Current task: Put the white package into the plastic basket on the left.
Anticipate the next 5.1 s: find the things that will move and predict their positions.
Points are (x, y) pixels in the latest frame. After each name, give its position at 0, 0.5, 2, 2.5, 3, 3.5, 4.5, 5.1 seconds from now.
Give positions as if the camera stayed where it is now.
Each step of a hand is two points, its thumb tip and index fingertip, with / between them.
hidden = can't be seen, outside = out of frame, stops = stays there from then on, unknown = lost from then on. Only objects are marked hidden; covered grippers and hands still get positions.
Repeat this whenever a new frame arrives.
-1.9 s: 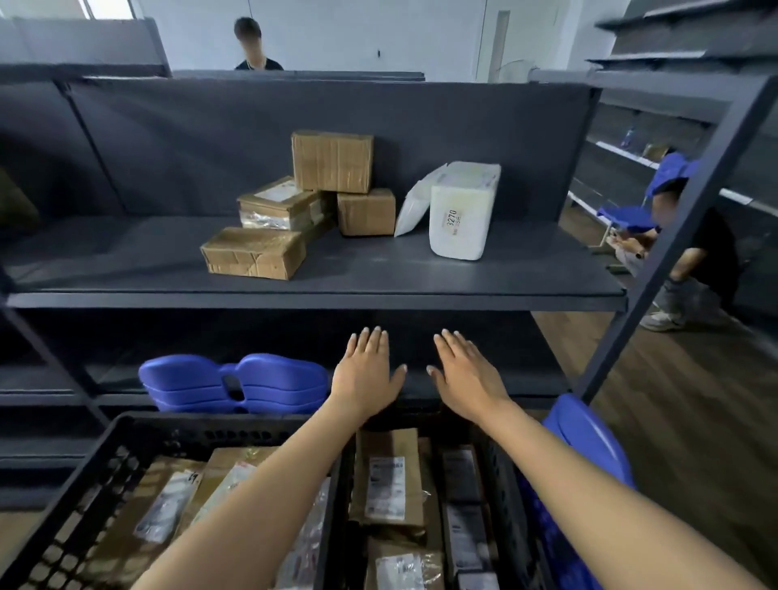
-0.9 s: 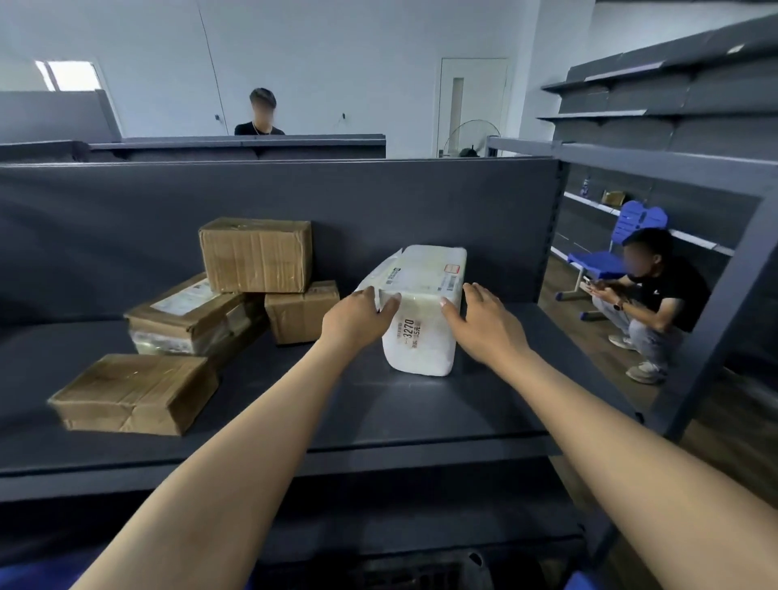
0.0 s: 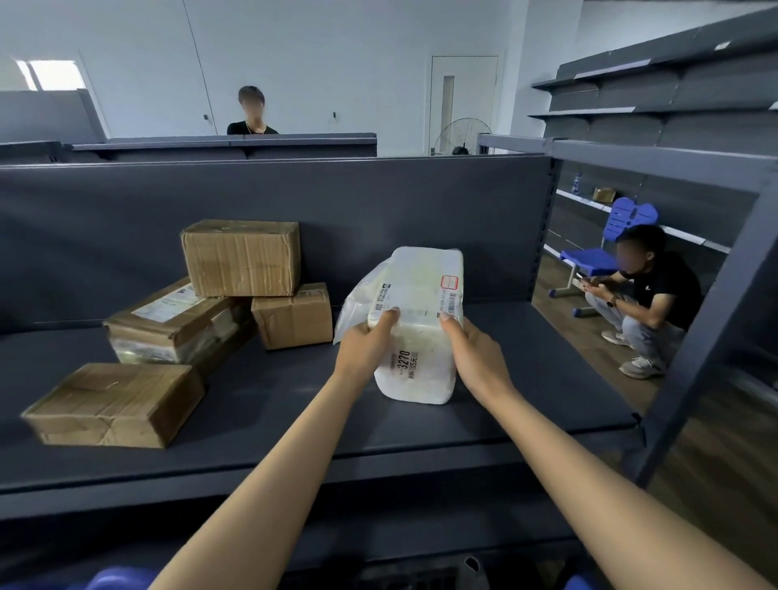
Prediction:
white foam box package: (418, 322) (413, 395) outside outside outside outside outside outside
left hand: (397, 310)/(400, 330) (379, 401)/(389, 418) outside outside outside outside unknown
right hand: (446, 313)/(436, 315) (455, 407)/(443, 379) unknown

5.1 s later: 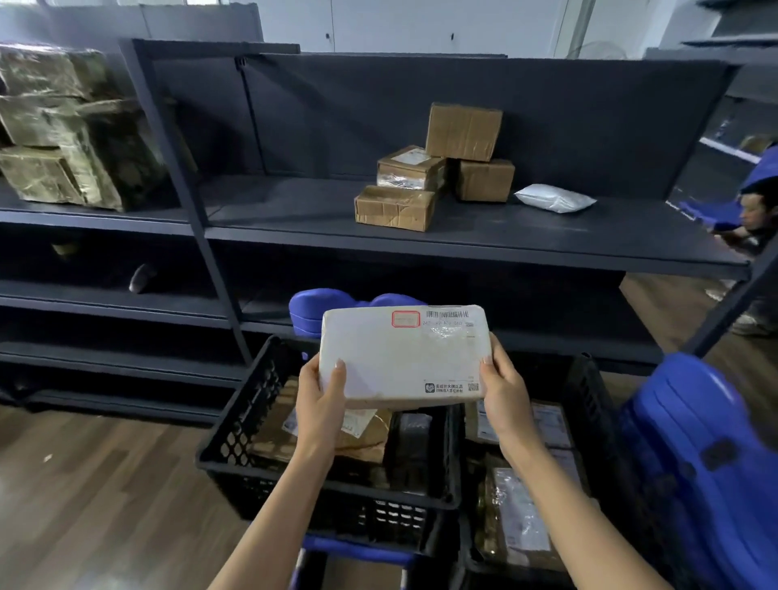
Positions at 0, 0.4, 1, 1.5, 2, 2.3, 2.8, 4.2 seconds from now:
white foam box package: (405, 355) (399, 369) (439, 388) (470, 424) (494, 440) (492, 458) (488, 472) (480, 481)
left hand: (337, 360)/(330, 351) (270, 358)/(272, 345) (320, 325)/(331, 323) (370, 330)/(378, 325) (403, 343)/(413, 335) (413, 354)/(424, 349) (417, 372)/(425, 369) (400, 411)/(423, 394)
right hand: (484, 354)/(478, 328) (411, 380)/(414, 353) (410, 388)/(425, 371) (405, 415)/(433, 414) (401, 422)/(430, 435) (399, 431)/(426, 452) (409, 450)/(432, 472) (395, 438)/(425, 453)

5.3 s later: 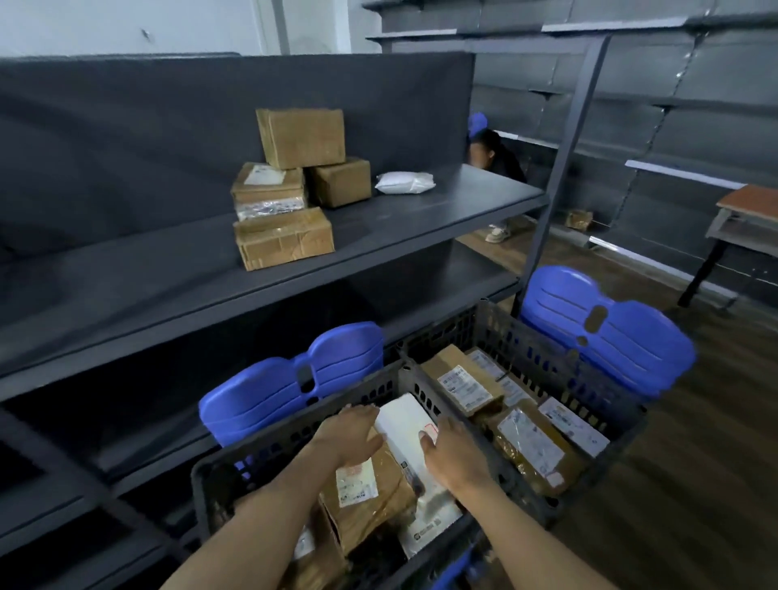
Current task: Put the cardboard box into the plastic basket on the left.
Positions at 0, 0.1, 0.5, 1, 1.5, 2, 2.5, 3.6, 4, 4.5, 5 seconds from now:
flat cardboard box with blue-marked label: (283, 238) (283, 238) (283, 238) (283, 238) (284, 239) (282, 247) (290, 242) (333, 328) (353, 310) (357, 310) (384, 335)
left hand: (382, 433)/(376, 404) (381, 421)/(370, 399) (360, 378)/(337, 362) (307, 292)/(279, 280) (272, 244)/(245, 239) (252, 227)/(246, 245) (265, 231)/(257, 239) (382, 326)/(351, 336) (375, 348)/(347, 316) (320, 341)/(324, 350) (347, 319)/(349, 319)
right hand: (422, 429)/(442, 411) (429, 415)/(442, 397) (418, 348)/(423, 331) (358, 265)/(363, 244) (324, 222)/(331, 209) (311, 215)/(322, 232) (327, 209)/(322, 212) (399, 306)/(399, 291) (369, 269)/(377, 261) (406, 279)/(392, 269) (413, 256)/(404, 243)

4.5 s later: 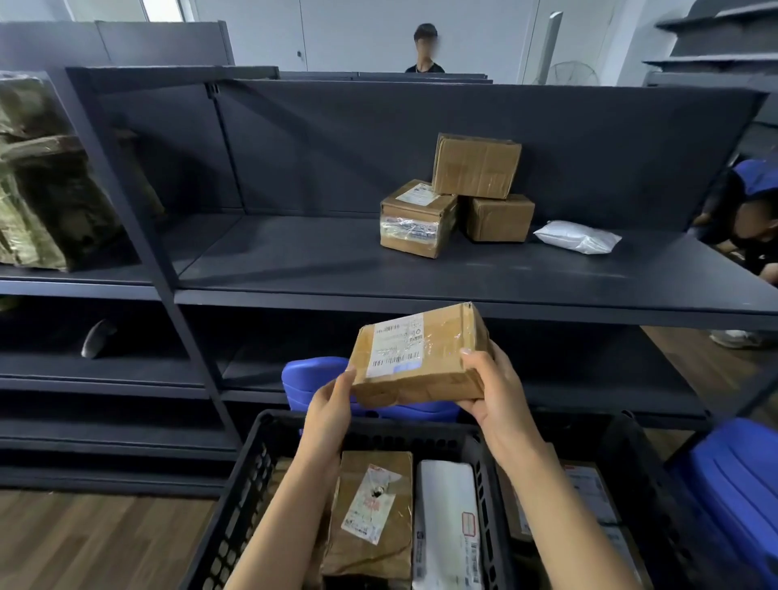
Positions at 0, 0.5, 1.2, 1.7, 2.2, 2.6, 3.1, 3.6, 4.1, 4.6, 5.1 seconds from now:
flat cardboard box with blue-marked label: (419, 355) (434, 395) (425, 371) (419, 378) (405, 394) (388, 422) (347, 483) (321, 513) (289, 558) (290, 573) (288, 571)
left hand: (352, 369)/(361, 378) (384, 362)/(390, 362) (372, 365)/(374, 364) (384, 387)/(381, 366) (355, 387)/(364, 380) (325, 421)/(327, 407) (283, 491)/(281, 477) (251, 517)/(255, 507) (217, 560)/(229, 550) (222, 581)/(230, 589) (226, 565)/(228, 572)
right hand: (458, 351)/(462, 332) (486, 329)/(492, 309) (473, 329)/(467, 336) (481, 355)/(483, 344) (458, 399)/(459, 382) (440, 432)/(439, 413) (403, 486)/(404, 462) (373, 516)/(376, 496) (322, 559)/(336, 539) outside/(327, 563) (314, 587)/(315, 575)

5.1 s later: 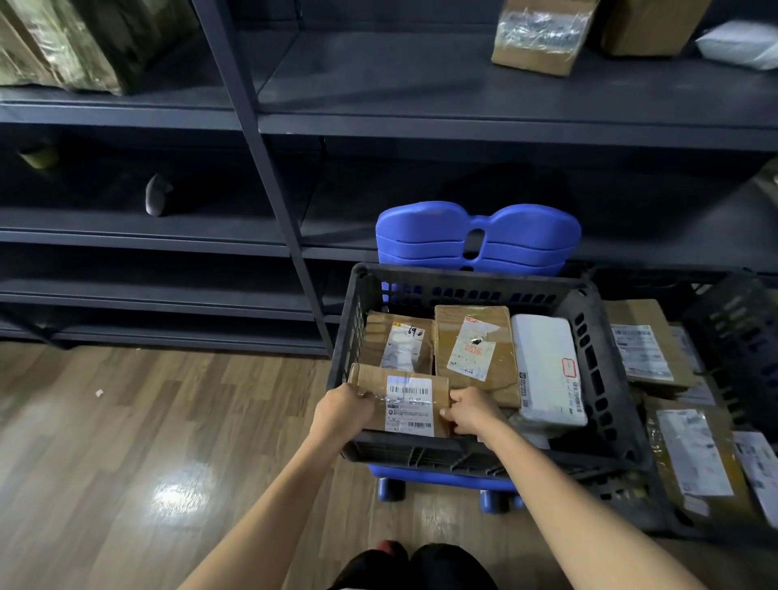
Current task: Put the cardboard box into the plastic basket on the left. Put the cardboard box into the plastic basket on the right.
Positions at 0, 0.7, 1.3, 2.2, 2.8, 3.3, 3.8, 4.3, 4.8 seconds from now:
flat cardboard box with blue-marked label: (400, 401) (400, 405) (397, 405) (391, 405) (421, 404) stops
left hand: (365, 390)/(361, 396) (365, 400)/(357, 401) (386, 408)/(381, 373) (398, 412)/(383, 379) (429, 343)/(414, 308) (554, 225)/(525, 195) (599, 70)/(563, 49) outside outside
right hand: (441, 410)/(436, 402) (431, 414)/(437, 415) (424, 406)/(421, 368) (419, 411)/(421, 375) (468, 342)/(474, 310) (609, 227)/(609, 197) (682, 40)/(689, 15) outside outside

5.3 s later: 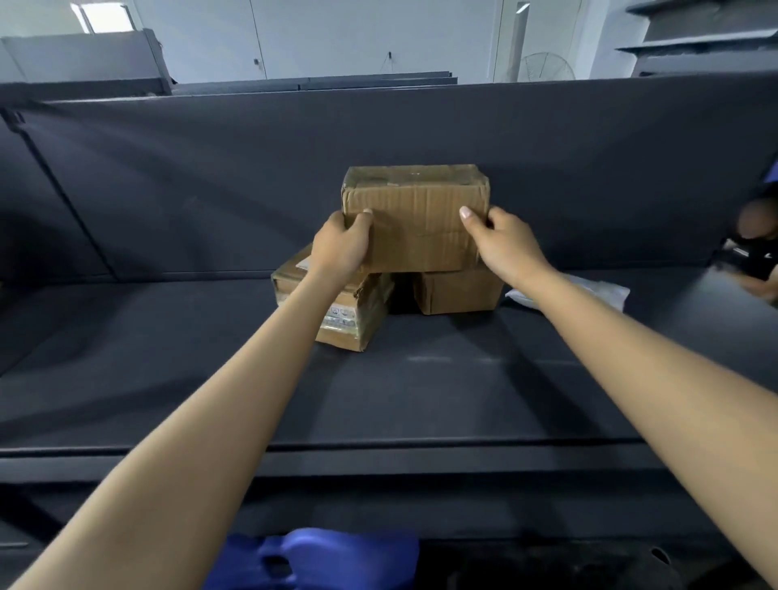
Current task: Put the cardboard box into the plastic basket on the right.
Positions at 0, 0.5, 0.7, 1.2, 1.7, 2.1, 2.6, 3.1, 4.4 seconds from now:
larger taped cardboard box with white label: (416, 219) (430, 409) (419, 531) outside outside outside outside outside outside
left hand: (366, 207)/(364, 221) (322, 413)/(340, 413) (296, 549)/(300, 514) outside outside outside outside outside outside
right hand: (464, 206)/(466, 226) (522, 454)/(512, 387) outside/(516, 497) outside outside outside outside unknown

